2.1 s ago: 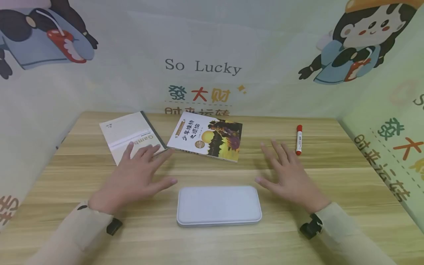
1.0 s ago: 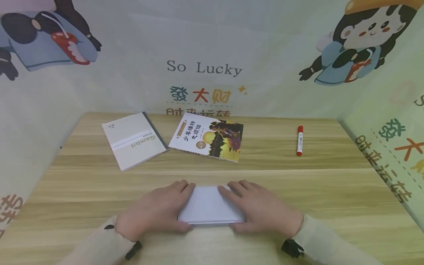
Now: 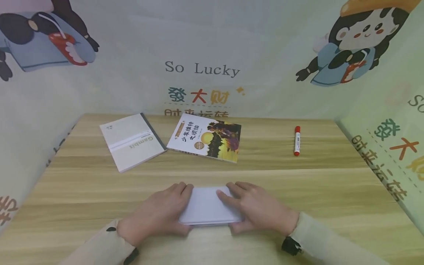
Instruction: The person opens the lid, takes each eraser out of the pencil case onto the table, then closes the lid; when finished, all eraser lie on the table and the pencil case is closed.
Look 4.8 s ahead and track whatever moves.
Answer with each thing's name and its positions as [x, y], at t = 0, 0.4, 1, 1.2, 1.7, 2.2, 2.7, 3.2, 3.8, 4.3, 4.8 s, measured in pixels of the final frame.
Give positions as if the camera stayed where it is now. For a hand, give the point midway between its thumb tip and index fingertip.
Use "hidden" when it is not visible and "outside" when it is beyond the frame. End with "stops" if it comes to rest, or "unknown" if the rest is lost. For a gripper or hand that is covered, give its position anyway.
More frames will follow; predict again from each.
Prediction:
white plastic pencil case: [211, 205] [212, 205] [212, 205] [216, 204] [218, 203] [219, 202] [217, 190] stops
left hand: [187, 202] [188, 201] [186, 200] [186, 199] [182, 199] [182, 196] stops
right hand: [218, 203] [218, 202] [219, 202] [227, 202] [240, 197] [245, 183] [246, 160] [241, 158] [241, 159] [232, 178] [227, 192]

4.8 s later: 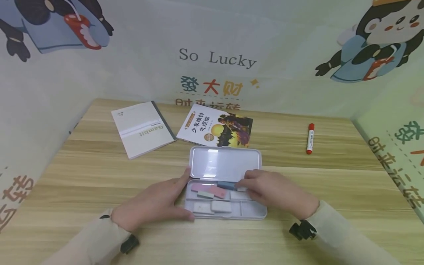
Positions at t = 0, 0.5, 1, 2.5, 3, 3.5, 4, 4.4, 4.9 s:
small white eraser with a mark: [242, 188] [242, 189] [247, 184] [283, 169] stops
right hand: [235, 187] [235, 188] [241, 179] [275, 164] [274, 164] [274, 160] [243, 183] [235, 191] [235, 191]

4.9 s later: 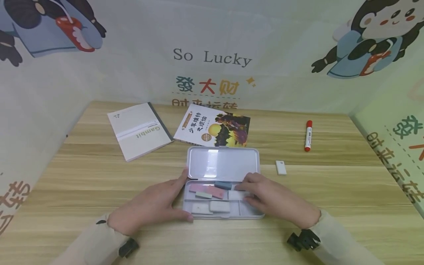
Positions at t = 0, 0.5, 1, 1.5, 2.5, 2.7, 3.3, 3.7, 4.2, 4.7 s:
long white eraser: [238, 195] [235, 196] [235, 196] [240, 191] [291, 173] [296, 172] stops
right hand: [234, 191] [232, 192] [229, 191] [236, 186] [281, 166] [287, 165] stops

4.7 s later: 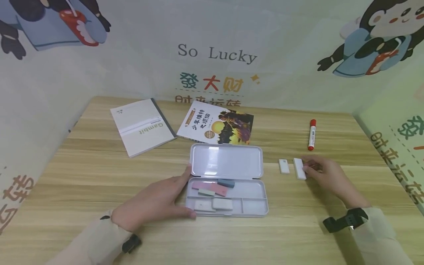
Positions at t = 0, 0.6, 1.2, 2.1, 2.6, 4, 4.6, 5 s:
blue eraser: [226, 183] [226, 183] [226, 183] [228, 182] [228, 182] [312, 170] [318, 170] [317, 169]
right hand: [290, 161] [254, 168] [225, 179] [217, 182] [221, 179] [302, 165] [307, 165] [307, 165]

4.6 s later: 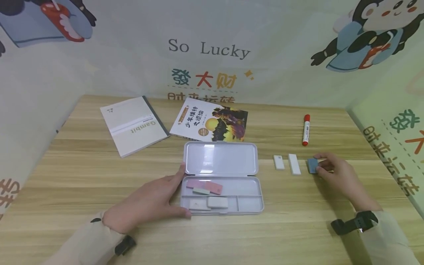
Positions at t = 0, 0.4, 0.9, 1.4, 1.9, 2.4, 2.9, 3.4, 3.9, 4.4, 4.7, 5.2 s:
right hand: [302, 161] [302, 160] [302, 161] [301, 161] [304, 160] [270, 164] [227, 188] [215, 197] [214, 197] [214, 200] [212, 199] [210, 198]

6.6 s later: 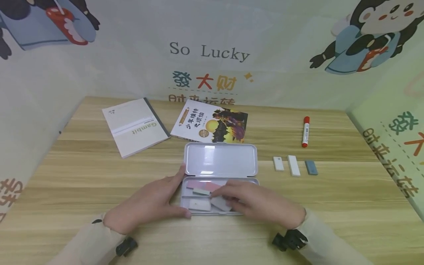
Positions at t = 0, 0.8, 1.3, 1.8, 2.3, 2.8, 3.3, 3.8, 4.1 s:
thick white eraser: [221, 203] [268, 179] [308, 170] [327, 167] stops
right hand: [213, 195] [258, 172] [298, 165] [316, 162] [318, 161] [316, 161] [316, 161] [318, 161] [321, 158]

